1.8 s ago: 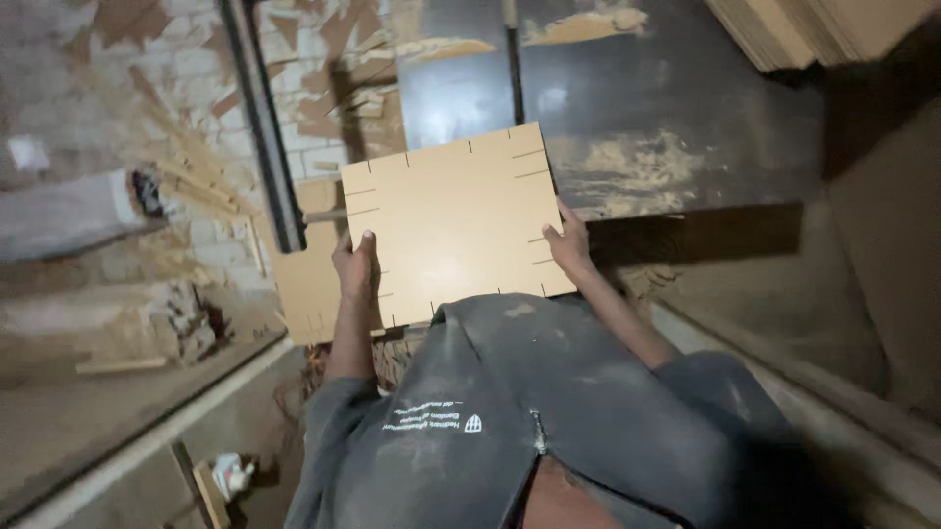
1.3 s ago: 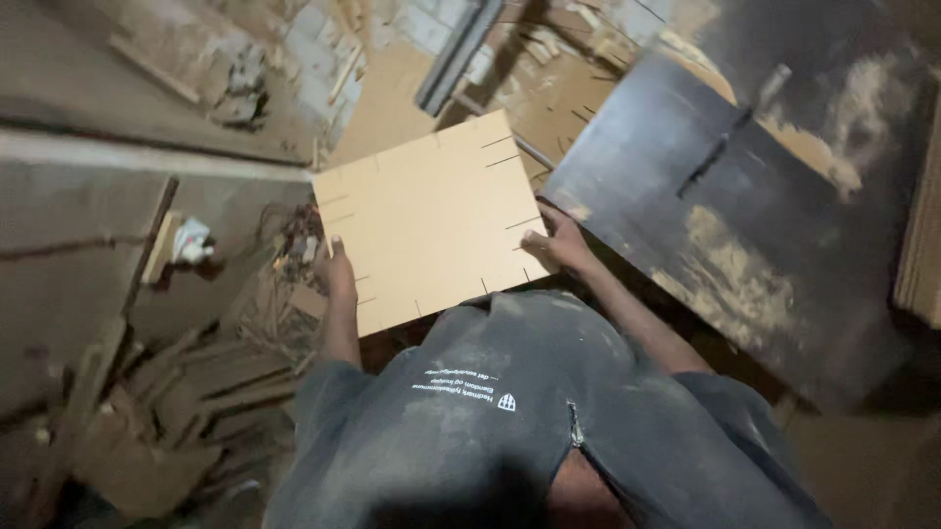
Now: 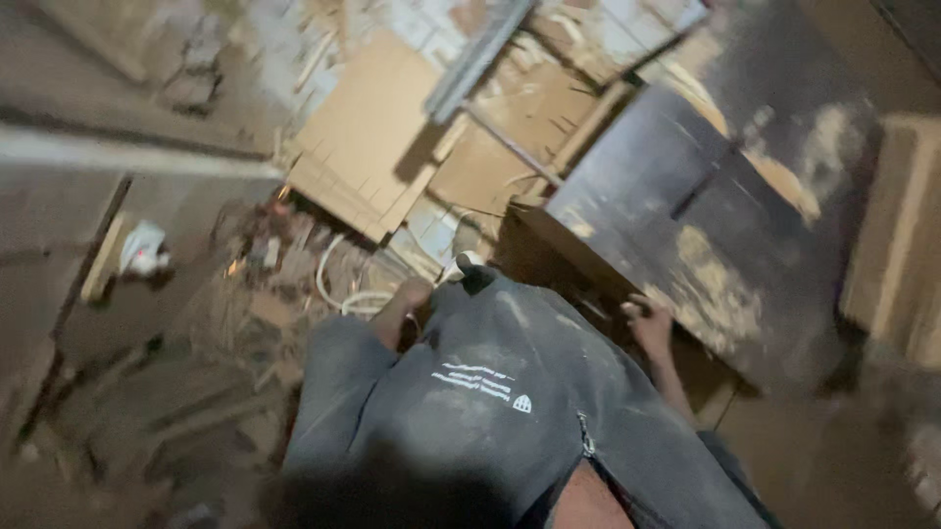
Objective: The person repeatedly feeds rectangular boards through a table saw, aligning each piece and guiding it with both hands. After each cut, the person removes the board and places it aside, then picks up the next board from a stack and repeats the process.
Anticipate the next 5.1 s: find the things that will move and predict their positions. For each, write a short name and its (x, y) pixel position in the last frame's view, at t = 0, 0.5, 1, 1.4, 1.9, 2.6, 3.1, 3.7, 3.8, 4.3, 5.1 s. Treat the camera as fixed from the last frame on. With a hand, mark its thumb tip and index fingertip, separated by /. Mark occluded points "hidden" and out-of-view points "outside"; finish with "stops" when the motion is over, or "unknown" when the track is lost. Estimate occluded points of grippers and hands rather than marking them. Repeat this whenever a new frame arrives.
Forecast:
pair of tan rectangular boards: hidden hidden hidden (926, 339) outside (803, 337) (888, 244) (754, 262) (744, 254) (704, 265) (738, 243)
left hand: (443, 278)/(432, 282) (476, 258)/(467, 253) (512, 323)/(501, 309) (511, 322)/(501, 307) (559, 292)/(553, 275) (758, 288)/(751, 282) (774, 254)/(778, 247) (664, 232)/(668, 207) (660, 227)/(659, 201) (660, 213)/(660, 180) (668, 202)/(671, 153)
right hand: (623, 296)/(627, 288) (854, 364)/(867, 365) unknown

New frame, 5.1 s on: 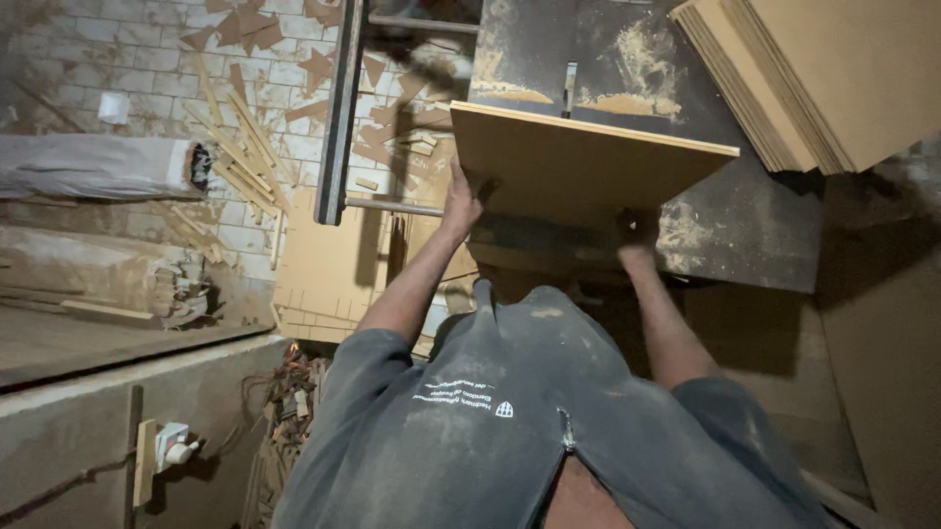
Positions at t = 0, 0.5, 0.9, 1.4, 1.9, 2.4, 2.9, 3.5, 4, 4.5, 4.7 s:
pair of tan rectangular boards: (573, 169) (574, 169) (567, 173) (562, 191) (580, 259) (600, 242) (601, 220) (603, 210) (578, 246) (584, 222) (586, 208)
left hand: (498, 174)/(467, 141) (486, 166)/(470, 137) (499, 181)/(468, 140) (507, 209)/(477, 171) (529, 260)/(519, 230) (550, 245)/(539, 217) (555, 217)/(543, 193) (554, 209)/(543, 180) (530, 247)/(520, 220) (536, 221)/(525, 195) (542, 204)/(527, 181)
right hand: (620, 201)/(626, 196) (609, 200)/(622, 191) (613, 201)/(635, 186) (616, 242)/(643, 223) (629, 300)/(651, 279) (651, 280)/(674, 262) (652, 260)/(676, 240) (655, 250)/(676, 231) (630, 285)/(652, 265) (636, 258)/(657, 237) (637, 242)/(662, 220)

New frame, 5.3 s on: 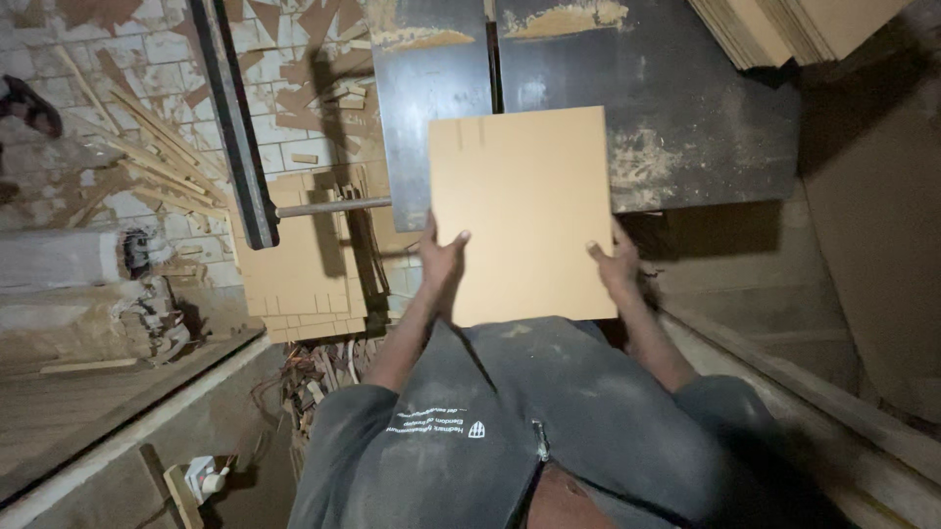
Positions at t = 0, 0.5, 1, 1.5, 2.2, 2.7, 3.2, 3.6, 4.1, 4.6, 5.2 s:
pair of tan rectangular boards: (523, 217) (473, 207) (471, 186) (468, 151) (457, 207) (454, 174) (451, 173) (433, 201) (412, 238) (394, 232) (474, 137)
left hand: (466, 231)/(440, 202) (418, 228)/(400, 198) (416, 207)/(394, 176) (417, 175)/(393, 141) (401, 227)/(377, 198) (397, 197)/(373, 164) (397, 194)/(369, 160) (381, 231)/(342, 201) (383, 260)/(390, 214) (348, 248)/(309, 236) (385, 226)/(326, 193)
right hand: (585, 242)/(602, 212) (541, 229)/(556, 200) (539, 211)/(555, 181) (537, 176)/(556, 146) (524, 230)/(539, 201) (519, 196)/(535, 165) (518, 195)/(537, 165) (497, 230)/(521, 190) (432, 204)/(377, 192) (461, 184)/(415, 176) (588, 162)/(607, 115)

